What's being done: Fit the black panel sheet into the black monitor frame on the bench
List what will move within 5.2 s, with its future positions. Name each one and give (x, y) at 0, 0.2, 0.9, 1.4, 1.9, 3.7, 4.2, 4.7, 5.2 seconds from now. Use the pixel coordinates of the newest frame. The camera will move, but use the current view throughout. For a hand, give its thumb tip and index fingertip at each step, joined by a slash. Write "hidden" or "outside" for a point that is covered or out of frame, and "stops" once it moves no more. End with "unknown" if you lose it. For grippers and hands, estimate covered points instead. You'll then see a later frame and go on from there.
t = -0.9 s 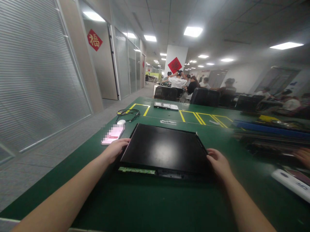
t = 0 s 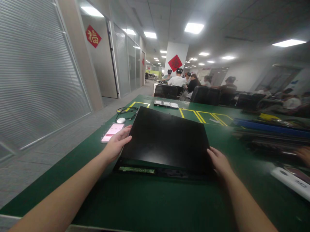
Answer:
black panel sheet: (168, 138) (170, 136) (177, 143) (196, 139) hidden (223, 141) (201, 141) (173, 142) (160, 142)
left hand: (134, 137)/(134, 130) (133, 136)/(133, 129) (134, 136)/(137, 131) (136, 142)/(137, 139) (138, 148)/(140, 145) (137, 147)/(139, 143) (131, 133)/(134, 133) (129, 137)/(135, 130) (118, 132)/(124, 123)
right hand: (207, 149)/(207, 146) (211, 148)/(209, 145) (220, 153)/(217, 151) (228, 151)/(221, 147) unknown

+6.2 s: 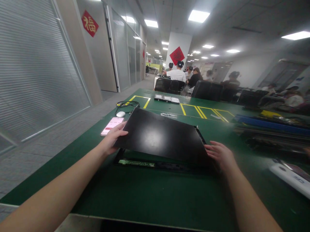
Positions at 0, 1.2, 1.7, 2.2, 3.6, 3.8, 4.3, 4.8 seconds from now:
right hand: (211, 147)/(211, 143) (211, 146)/(211, 144) (208, 147)/(208, 145) (208, 148)/(207, 146) (206, 149)/(204, 148) stops

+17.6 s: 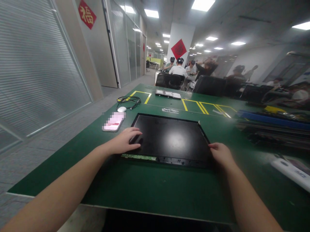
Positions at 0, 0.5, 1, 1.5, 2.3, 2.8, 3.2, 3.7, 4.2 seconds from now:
black panel sheet: (168, 137) (167, 134) stops
left hand: (140, 145)/(143, 135) (135, 143)/(143, 133) (131, 146)/(141, 134) (126, 146)/(139, 135) (132, 142)/(141, 135) (128, 132)/(137, 130) (127, 133)/(137, 130) (132, 141)/(139, 132) (131, 144)/(142, 138)
right hand: (209, 150)/(206, 147) (212, 146)/(207, 145) (207, 137)/(204, 140) (209, 140)/(203, 139) stops

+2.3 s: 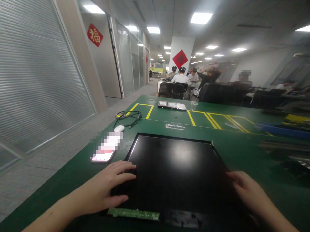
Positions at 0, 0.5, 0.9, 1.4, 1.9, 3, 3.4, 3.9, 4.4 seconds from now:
black panel sheet: (173, 169) (173, 169) (174, 168) (174, 169) (174, 169) (173, 168) (173, 164) stops
left hand: (124, 194)/(138, 179) (121, 172)/(134, 165) (120, 172)/(134, 166) (125, 191)/(136, 173) (123, 198)/(139, 184) (124, 169)/(130, 161) (125, 158)/(130, 155) (126, 157)/(127, 154) (132, 159)/(131, 154)
right hand: (234, 182)/(225, 176) (236, 181)/(226, 176) (235, 182)/(226, 176) (235, 181)/(227, 175) (235, 181)/(227, 176) (233, 179)/(227, 176) (234, 179)/(227, 176) (229, 176)/(227, 176) (227, 174)/(226, 176)

